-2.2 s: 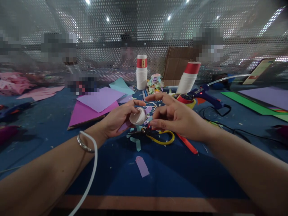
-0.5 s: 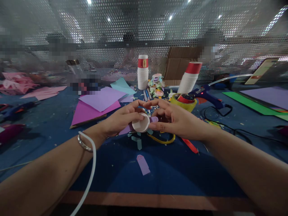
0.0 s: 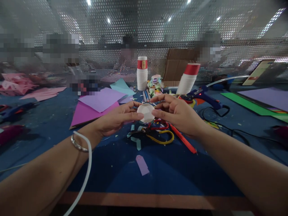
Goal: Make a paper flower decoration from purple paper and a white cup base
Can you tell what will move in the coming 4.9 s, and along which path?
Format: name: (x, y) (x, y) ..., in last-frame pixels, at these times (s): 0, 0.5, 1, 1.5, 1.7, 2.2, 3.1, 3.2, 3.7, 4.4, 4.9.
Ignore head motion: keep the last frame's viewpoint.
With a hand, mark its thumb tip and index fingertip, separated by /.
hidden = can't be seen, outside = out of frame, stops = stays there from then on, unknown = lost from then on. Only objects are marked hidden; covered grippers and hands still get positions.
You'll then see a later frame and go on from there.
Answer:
white paper cup base: (146, 113) (147, 105) (144, 104) (141, 101) (141, 103) (144, 104) (146, 108) (146, 108) (146, 107) (147, 107) (144, 105)
blue hot glue gun: (204, 97) (204, 97) (200, 94) (202, 94) (202, 94) (201, 93) (205, 82) (205, 83) (200, 83) (199, 87) (205, 88)
small purple paper strip: (129, 117) (133, 105) (133, 123) (140, 125) stops
left hand: (146, 116)/(146, 108) (144, 110)/(145, 104) (142, 107)/(140, 104) (141, 105)/(137, 105) (139, 103)/(138, 104) (141, 105)/(141, 101) (146, 111)/(140, 106) (145, 112)/(140, 106) (146, 112)/(141, 105) (146, 108)/(145, 107) (143, 106)/(143, 104)
right hand: (150, 113)/(150, 103) (151, 111)/(153, 100) (195, 98)/(201, 93) (195, 99)/(202, 89) (196, 100)/(204, 91) (197, 100)/(205, 89) (201, 92)/(214, 80) (202, 93)/(214, 81) (196, 93)/(209, 82) (197, 96)/(209, 85) (202, 96)/(214, 86)

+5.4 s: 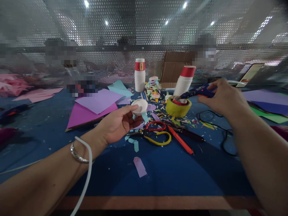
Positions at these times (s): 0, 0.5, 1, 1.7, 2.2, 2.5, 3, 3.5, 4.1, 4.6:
white paper cup base: (140, 107) (143, 108) (142, 110) (141, 110) (139, 106) (128, 99) (129, 102) (125, 101) (132, 116) hidden
blue hot glue gun: (199, 91) (196, 94) (194, 95) (196, 97) (197, 98) stops
small purple paper strip: (138, 127) (138, 127) (138, 127) (138, 127) (138, 127) (138, 127) (140, 121) (143, 113) (144, 113) (136, 113)
left hand: (137, 106)/(139, 105) (139, 105)/(143, 106) (151, 116)/(143, 114) (154, 114)/(145, 115) (148, 108)/(142, 108) (135, 98)/(124, 100) (135, 103)/(126, 99) (132, 97)/(125, 100) (142, 116)/(135, 104) (137, 105)/(137, 111)
right hand: (198, 98)/(208, 90) (192, 100)/(200, 93) (191, 100)/(196, 94) (171, 104)/(174, 104) (149, 118)/(146, 111) (143, 125)/(142, 123) (138, 124)/(137, 126) (143, 114)/(146, 114) (143, 116)/(146, 115) (164, 106)/(163, 106)

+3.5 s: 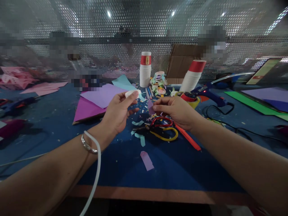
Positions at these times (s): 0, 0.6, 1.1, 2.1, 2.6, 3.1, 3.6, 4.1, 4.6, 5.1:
white paper cup base: (132, 95) (138, 110) hidden hidden hidden hidden hidden hidden hidden hidden
blue hot glue gun: (208, 94) (208, 94) (208, 94) (222, 79) (195, 89) (191, 92) stops
small purple paper strip: (151, 107) (152, 107) (145, 107) (153, 107) (155, 111) stops
left hand: (139, 91)/(132, 94) (149, 111)/(141, 98) (144, 99)/(145, 105) (156, 110)/(150, 107) (155, 114)/(153, 111) (158, 116)/(155, 113) stops
right hand: (150, 108)/(153, 109) (151, 110)/(154, 110) (172, 101)/(171, 101) (213, 90)/(232, 75) (192, 102)/(203, 86) (190, 104)/(198, 89) (190, 104)/(196, 91) stops

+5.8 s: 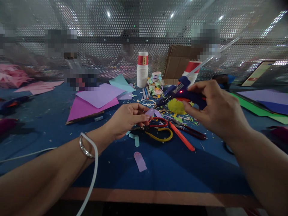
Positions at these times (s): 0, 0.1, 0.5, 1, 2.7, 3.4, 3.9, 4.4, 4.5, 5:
white paper cup base: hidden hidden hidden hidden (135, 114) (144, 111) (145, 110) (145, 110) (145, 110) (148, 112)
blue hot glue gun: (183, 92) (183, 92) (207, 82) (199, 91) (208, 94) stops
small purple paper strip: (150, 112) (150, 112) (150, 112) (150, 110) (156, 113) (157, 113) (158, 114) stops
left hand: (152, 117)/(150, 113) (151, 117)/(150, 112) (151, 116)/(148, 110) (152, 115)/(145, 111) (129, 118)/(143, 114) (144, 118)/(147, 104) (145, 118)/(148, 103) (148, 117)/(149, 104) (149, 118)/(149, 104) (149, 119)/(150, 105)
right hand: (182, 104)/(189, 91) (183, 103)/(190, 90) (203, 93)/(215, 80) (197, 94)/(200, 87) (155, 117)/(160, 119) (155, 115)/(163, 120) (158, 114)/(165, 121) (161, 116)/(166, 120) (160, 116)/(167, 120) (163, 119)/(168, 122)

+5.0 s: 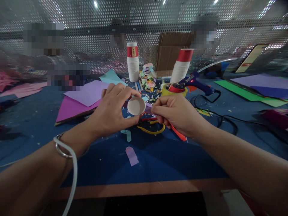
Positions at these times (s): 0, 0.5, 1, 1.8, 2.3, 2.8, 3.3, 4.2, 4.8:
left hand: (138, 114)/(139, 100) (138, 114)/(140, 99) (139, 114)/(141, 100) (141, 115)/(142, 99) (144, 118)/(141, 99) (135, 105)/(132, 97) (136, 107)/(135, 101) (136, 100)/(138, 100) (141, 119)/(143, 100)
right hand: (152, 112)/(157, 115) (152, 111)/(157, 115) (152, 111)/(158, 115) (153, 112)/(158, 116) (150, 112)/(154, 116) (149, 109)/(154, 115) (150, 109)/(152, 114) stops

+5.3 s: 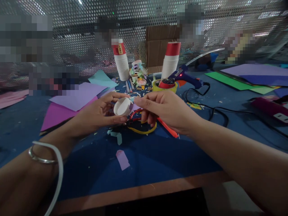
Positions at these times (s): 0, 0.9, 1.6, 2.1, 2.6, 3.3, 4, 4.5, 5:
white paper cup base: (123, 107) (119, 107) (122, 112) (122, 110) (124, 108) (122, 104) (120, 98) (124, 103) (122, 101)
small purple paper strip: (135, 107) (129, 108) (130, 116) (133, 114) (136, 112) (132, 108) (132, 105) (137, 108) (133, 107)
left hand: (128, 120)/(130, 99) (124, 121)/(129, 95) (126, 111)/(127, 98) (127, 111)/(125, 93) (130, 108)/(123, 95) (126, 108)/(121, 95) (123, 104)/(117, 87) (126, 107)/(119, 88) (124, 103)/(115, 85)
right hand: (129, 101)/(141, 113) (129, 98)/(139, 114) (125, 102)/(138, 120) (127, 98)/(144, 121) (130, 95)/(140, 117) (128, 110)/(140, 118) (131, 108)/(141, 117) (129, 110)/(141, 119) (130, 106)/(143, 119)

